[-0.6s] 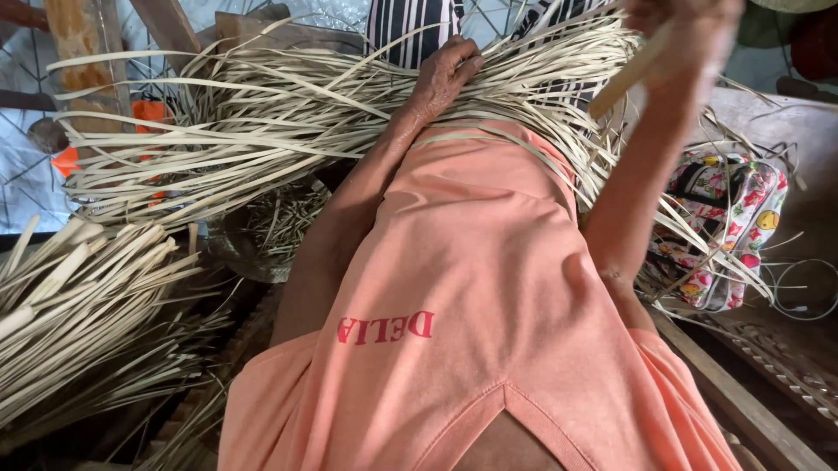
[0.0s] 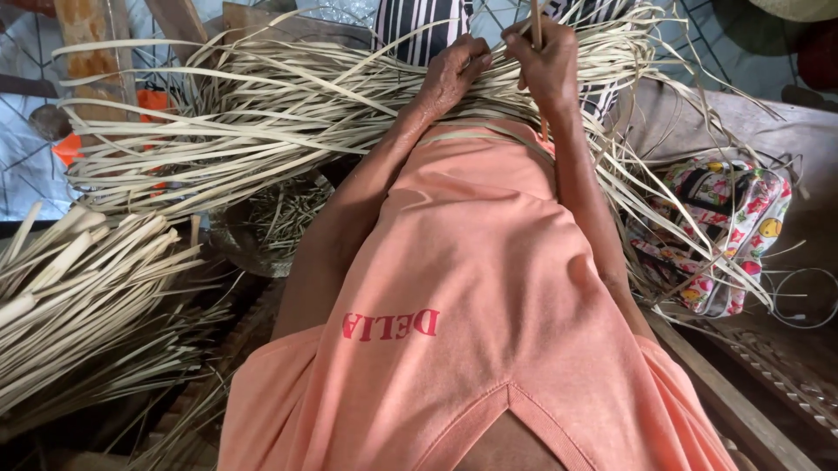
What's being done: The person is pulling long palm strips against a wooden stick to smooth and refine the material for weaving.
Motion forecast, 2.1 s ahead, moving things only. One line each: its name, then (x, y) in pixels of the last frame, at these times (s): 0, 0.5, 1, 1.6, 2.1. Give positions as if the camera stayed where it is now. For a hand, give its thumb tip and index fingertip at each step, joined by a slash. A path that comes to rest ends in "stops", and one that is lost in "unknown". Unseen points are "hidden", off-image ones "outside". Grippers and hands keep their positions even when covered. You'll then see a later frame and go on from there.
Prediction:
flat wooden stick: (540, 55) (539, 56) (574, 69) (550, 51) (707, 47)
long dried palm strip: (499, 47) (499, 50) (515, 38) (502, 45) (579, 24)
right hand: (509, 40)/(510, 37) (514, 36)/(511, 43) (556, 25)/(547, 17) (535, 23)/(527, 13) outside

